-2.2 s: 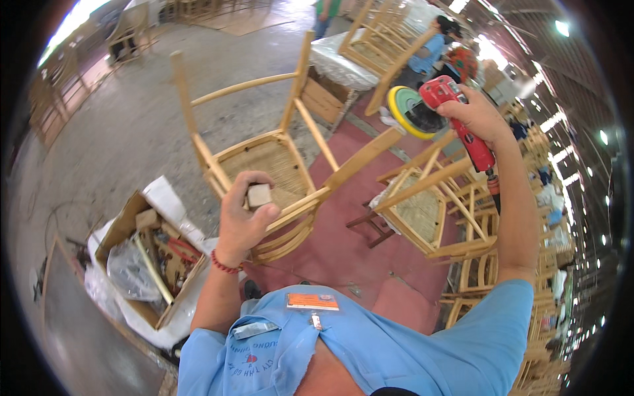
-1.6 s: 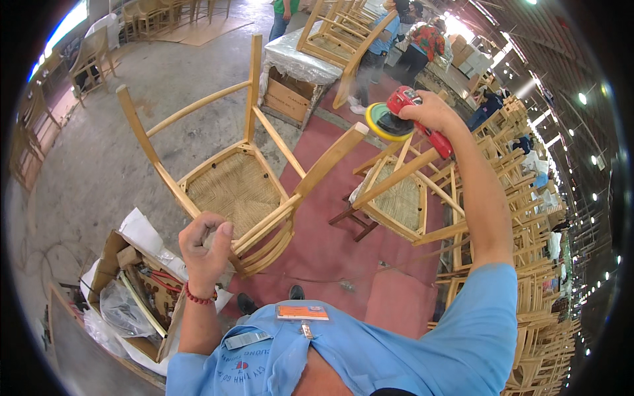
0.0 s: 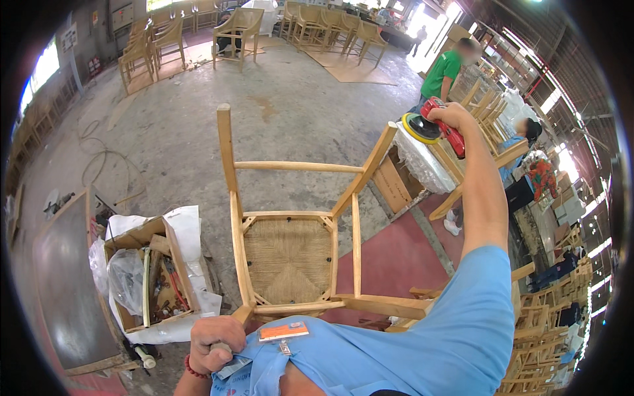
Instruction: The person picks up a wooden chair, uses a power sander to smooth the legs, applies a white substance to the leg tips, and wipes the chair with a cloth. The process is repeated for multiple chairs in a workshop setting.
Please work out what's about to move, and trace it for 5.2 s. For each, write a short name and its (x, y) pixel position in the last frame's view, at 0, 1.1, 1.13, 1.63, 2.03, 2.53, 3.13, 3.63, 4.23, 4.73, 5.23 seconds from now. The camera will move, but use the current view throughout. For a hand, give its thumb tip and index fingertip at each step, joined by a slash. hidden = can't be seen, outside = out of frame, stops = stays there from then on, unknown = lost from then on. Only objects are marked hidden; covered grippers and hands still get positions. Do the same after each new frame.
red power sander: (434, 121) (275, 73) (275, 73) (312, 78) (491, 173) (271, 287) (147, 239) (160, 240) (160, 248) stops
left hand: (231, 351)/(237, 351) (254, 349)/(255, 344) (254, 348)/(255, 344) (252, 341)/(251, 337) (263, 340)/(262, 333) (234, 352)/(232, 304) (165, 271)/(160, 260) (178, 262)/(172, 257) (141, 351)/(147, 360) (150, 350)/(155, 351) (152, 357)/(152, 356)
right hand: (428, 116)/(435, 121) (257, 77)/(273, 70) (258, 74)/(273, 67) (303, 78)/(313, 63) (489, 157)/(493, 154) (311, 237)/(284, 215) (236, 336)/(240, 321) (268, 342)/(269, 337) (274, 337)/(276, 335) (272, 341)/(275, 340) (289, 336)/(290, 333)

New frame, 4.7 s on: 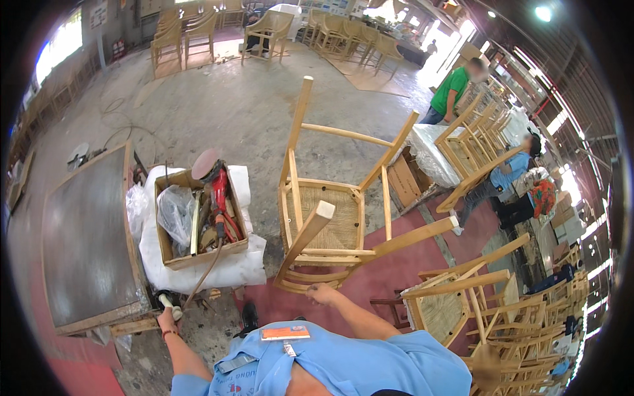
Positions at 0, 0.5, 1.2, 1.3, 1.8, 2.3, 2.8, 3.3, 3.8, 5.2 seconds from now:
white applicator bottle: (170, 308) (167, 305) (164, 306) (161, 306) (258, 274) (378, 178) (345, 188) (358, 196) (395, 194) (472, 213)
left hand: (168, 307)/(173, 309) (173, 310)/(171, 311) (167, 308)/(167, 309) (164, 308)/(163, 306) (248, 286)/(253, 265) (315, 235)/(300, 210) (335, 227)/(325, 210) (332, 230)/(323, 212) (333, 229)/(323, 210) (323, 227)/(317, 213)
right hand: (305, 293)/(306, 295) (321, 289)/(320, 288) (320, 292)/(319, 289) (309, 289)/(306, 285) (288, 282)/(266, 279) (366, 191)/(373, 166) (324, 205)/(336, 174) (335, 211)/(350, 180) (369, 204)/(388, 176) (463, 212)/(472, 205)

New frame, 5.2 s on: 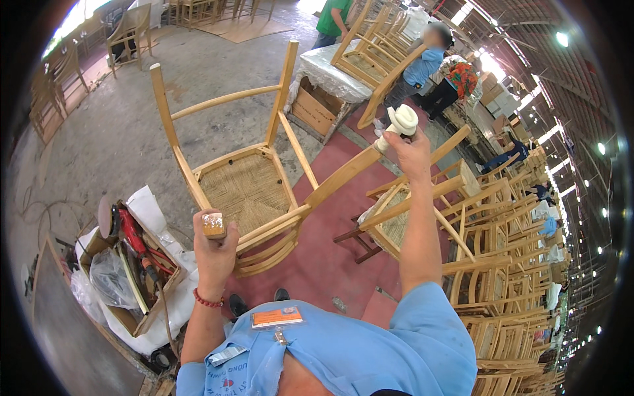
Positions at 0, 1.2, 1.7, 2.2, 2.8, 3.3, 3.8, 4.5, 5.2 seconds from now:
white applicator bottle: (398, 127) (423, 135) (281, 152) (290, 160) (257, 159) (231, 40) (163, 40) (159, 43) (237, 9)
left hand: (233, 224)/(218, 213) (239, 228)/(221, 215) (254, 228)/(232, 210) (255, 226)/(233, 208) (258, 226)/(239, 207) (256, 229)/(238, 208) (251, 236)/(233, 216) (251, 237)/(233, 216) (248, 239)/(232, 221)
right hand: (387, 133)/(395, 120) (410, 139)/(420, 128) (268, 182)/(275, 125) (273, 180)/(283, 141) (240, 187)/(251, 141) (219, 47)/(231, 33) (156, 50)/(165, 44) (153, 53)/(159, 48) (229, 18)/(239, 13)

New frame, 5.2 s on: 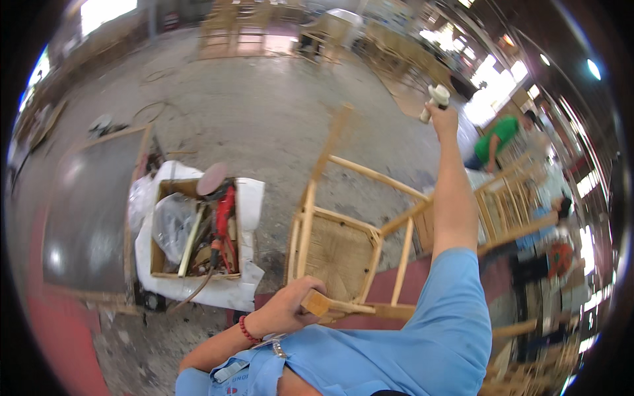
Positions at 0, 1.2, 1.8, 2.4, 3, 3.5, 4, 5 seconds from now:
white applicator bottle: (435, 101) (478, 155) (478, 154) (481, 157) (511, 139) (192, 317) (147, 308) (155, 299)
left hand: (321, 313)/(322, 292) (313, 320)/(312, 296) (314, 319)/(312, 296) (311, 315)/(310, 295) (286, 305)/(289, 278) (186, 305)/(210, 314) (151, 313)/(146, 316) (159, 307)/(153, 308)
right hand: (425, 106)/(434, 105) (468, 157)/(474, 157) (468, 155)/(473, 156) (471, 157)/(478, 158) (519, 152)/(524, 140) (205, 326)/(187, 308) (278, 334)/(276, 322) (313, 338)/(313, 338)

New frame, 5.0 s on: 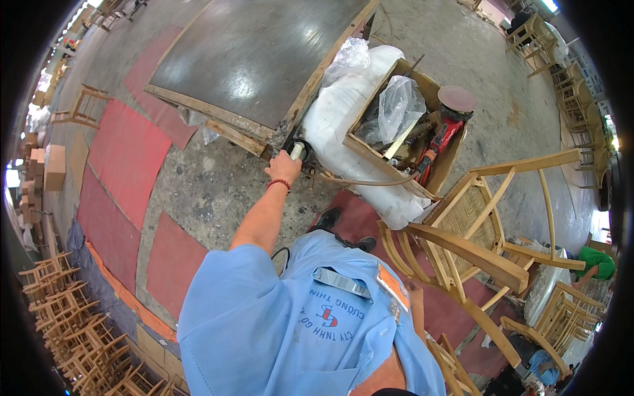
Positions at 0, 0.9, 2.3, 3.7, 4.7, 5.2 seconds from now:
left hand: (297, 163)/(287, 160) (295, 160)/(288, 160) (392, 137)/(394, 129) (451, 235)/(438, 237) (434, 250)/(422, 254) (425, 268)/(424, 262)
right hand: (403, 283)/(401, 283) (405, 280)/(404, 279) (495, 286)/(510, 274) (492, 369)/(496, 366) (519, 345)/(528, 344) (476, 333)/(489, 314)

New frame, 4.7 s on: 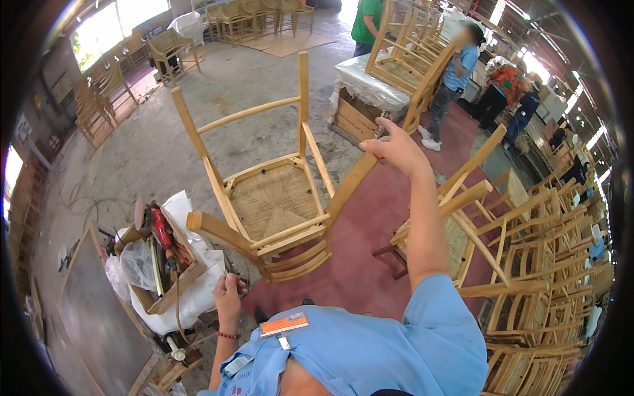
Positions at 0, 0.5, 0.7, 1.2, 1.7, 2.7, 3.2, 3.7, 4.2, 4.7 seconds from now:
light gray cloth: outside outside outside outside outside outside outside (155, 388) outside outside
left hand: (229, 274)/(239, 281) (249, 282)/(250, 279) (235, 304)/(243, 308) (164, 375)/(173, 356) (162, 356)/(178, 357) outside outside (156, 394)/(160, 395) outside outside
right hand: (368, 144)/(381, 122) (319, 231)/(305, 211) (283, 282)/(277, 272) (229, 277)/(241, 266) (270, 289)/(278, 282) (256, 346)/(262, 338) (286, 359)/(296, 356) outside (185, 395)/(195, 388) outside

